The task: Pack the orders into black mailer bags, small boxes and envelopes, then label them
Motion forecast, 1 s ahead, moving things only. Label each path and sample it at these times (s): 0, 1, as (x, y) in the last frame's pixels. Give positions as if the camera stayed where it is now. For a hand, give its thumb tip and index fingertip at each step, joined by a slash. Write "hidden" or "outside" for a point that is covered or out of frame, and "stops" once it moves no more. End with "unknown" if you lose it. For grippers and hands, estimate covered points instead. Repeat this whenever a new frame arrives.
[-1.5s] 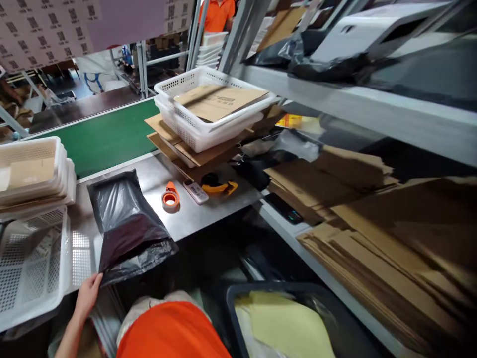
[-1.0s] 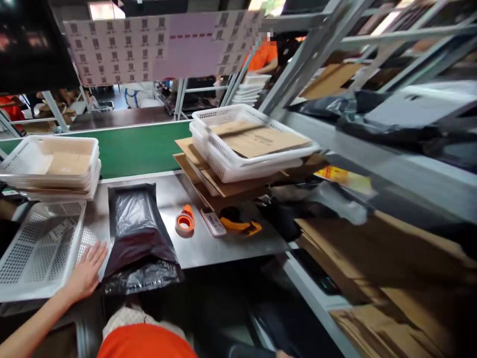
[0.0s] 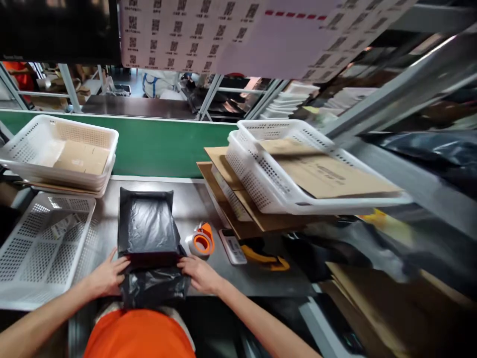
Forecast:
black mailer bag: (151, 244) (150, 231)
left hand: (121, 286)/(123, 280) (113, 277)/(114, 273)
right hand: (191, 280)/(180, 277) (194, 257)/(188, 261)

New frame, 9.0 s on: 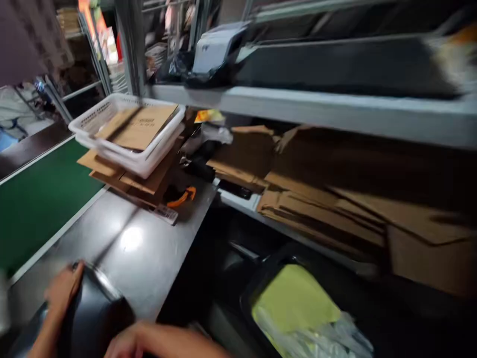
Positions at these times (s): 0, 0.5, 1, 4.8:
black mailer bag: (86, 316) (89, 326) (93, 339) (95, 276)
orange tape dispenser: hidden hidden (117, 311) (144, 277)

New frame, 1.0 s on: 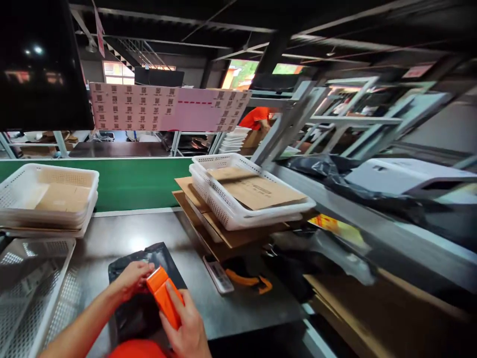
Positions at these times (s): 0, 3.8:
black mailer bag: (142, 293) (151, 258)
orange tape dispenser: (165, 296) (201, 297)
right hand: (166, 311)/(165, 282) (204, 289)/(196, 273)

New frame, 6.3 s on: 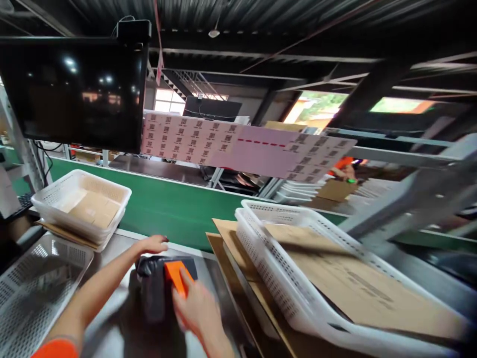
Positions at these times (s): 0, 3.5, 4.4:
black mailer bag: (160, 285) (155, 353) (155, 353)
orange tape dispenser: (178, 278) outside outside
printed shipping label: hidden (67, 282) outside
left hand: (171, 258)/(171, 249) (53, 292)/(61, 289) (96, 329)/(105, 314)
right hand: (179, 291)/(178, 275) outside (111, 339)/(114, 313)

